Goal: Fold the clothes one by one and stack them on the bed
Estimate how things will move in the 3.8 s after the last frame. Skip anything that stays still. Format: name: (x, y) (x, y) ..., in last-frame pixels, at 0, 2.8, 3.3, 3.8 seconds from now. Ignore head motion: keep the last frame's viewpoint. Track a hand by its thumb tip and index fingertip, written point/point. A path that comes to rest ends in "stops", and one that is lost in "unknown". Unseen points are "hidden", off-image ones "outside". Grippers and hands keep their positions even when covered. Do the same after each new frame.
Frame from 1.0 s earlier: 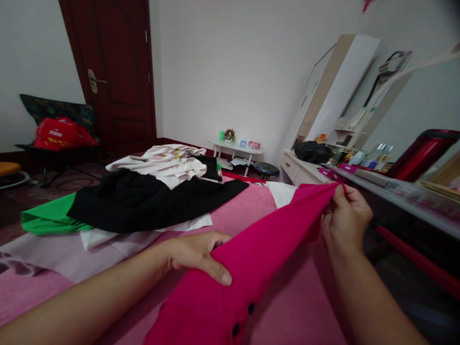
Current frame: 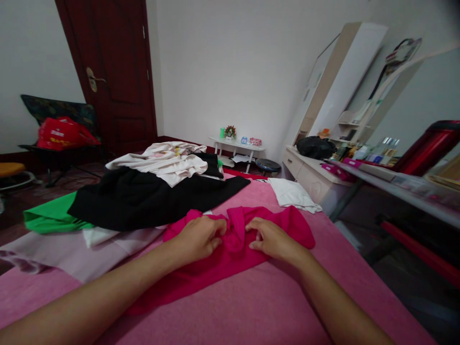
magenta garment with black buttons: (231, 247) (215, 178) (163, 178) (154, 179)
left hand: (221, 237)/(221, 237) (179, 151)/(173, 150) (154, 162)/(139, 148) (160, 151)/(154, 131)
right hand: (253, 245)/(246, 233) (307, 191)/(297, 176) (283, 201)/(283, 197) (288, 215)/(289, 211)

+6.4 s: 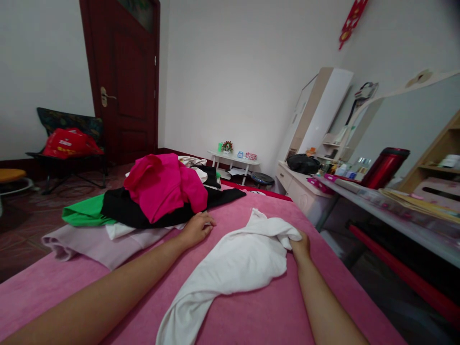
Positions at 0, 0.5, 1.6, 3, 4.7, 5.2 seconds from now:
white long-sleeved shirt: (240, 255) (238, 259) (237, 262) (243, 225) (271, 240) (274, 236)
left hand: (210, 227)/(216, 227) (224, 225)/(231, 218) (234, 230)/(236, 218) (208, 169)/(206, 169) (233, 231)/(233, 212) (216, 195)/(215, 194)

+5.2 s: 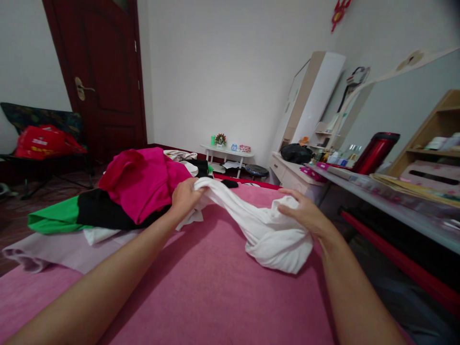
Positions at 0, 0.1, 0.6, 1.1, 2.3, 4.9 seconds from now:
white long-sleeved shirt: (267, 228) (248, 223) (255, 185) (244, 218) (241, 224) (237, 260)
left hand: (206, 189)/(205, 188) (196, 178)/(196, 176) (177, 140)/(174, 139) (212, 131)/(204, 128) (194, 243)/(201, 221) (207, 199)/(209, 198)
right hand: (277, 207)/(278, 193) (266, 240)/(262, 215) (341, 178)/(356, 179) (324, 154)/(337, 154) (309, 198)/(309, 195) (283, 211)/(279, 204)

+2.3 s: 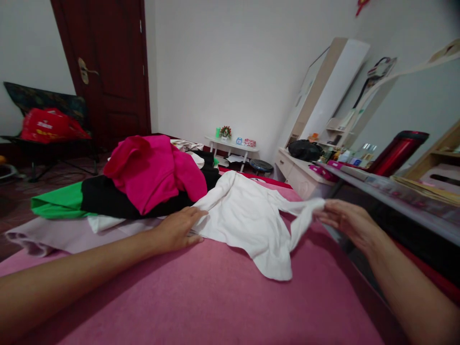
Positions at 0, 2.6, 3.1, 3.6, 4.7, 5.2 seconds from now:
white long-sleeved shirt: (248, 220) (244, 253) (244, 251) (245, 248) (249, 259) (250, 259)
left hand: (201, 238)/(208, 215) (214, 192)/(216, 192) (233, 193)/(234, 180) (238, 185)/(234, 181) (191, 281)/(209, 270) unknown
right hand: (327, 199)/(326, 196) (291, 210)/(287, 202) (285, 188)/(286, 185) (273, 195)/(276, 192) (290, 250)/(288, 235) (319, 279)/(310, 264)

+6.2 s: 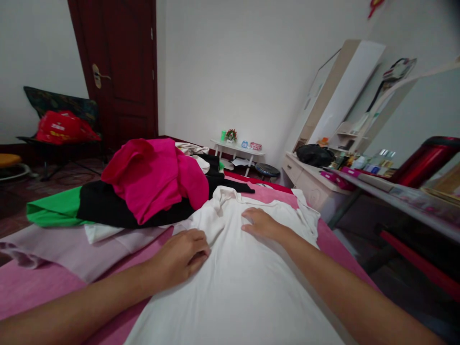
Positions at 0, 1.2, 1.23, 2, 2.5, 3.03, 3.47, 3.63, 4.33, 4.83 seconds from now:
white long-sleeved shirt: (246, 264) (251, 281) (251, 282) (246, 285) (245, 281) (272, 267) (271, 263) (275, 253) (266, 248) (265, 257)
right hand: (244, 227)/(242, 216) (266, 214)/(264, 209) (272, 213)/(268, 210) (273, 218)/(273, 211) (248, 217)/(252, 212) (271, 191)/(272, 191) (280, 215)/(276, 209) (264, 203)/(263, 200) (262, 200)/(261, 199) (245, 198)/(248, 192)

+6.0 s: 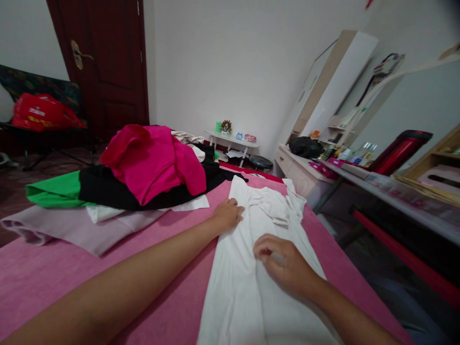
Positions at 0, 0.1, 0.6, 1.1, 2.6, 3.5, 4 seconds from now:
white long-sleeved shirt: (255, 251) (255, 251) (267, 250) hidden (268, 255) (265, 250) (271, 252)
right hand: (271, 254)/(260, 250) (277, 238)/(270, 228) (288, 204)/(288, 203) unknown

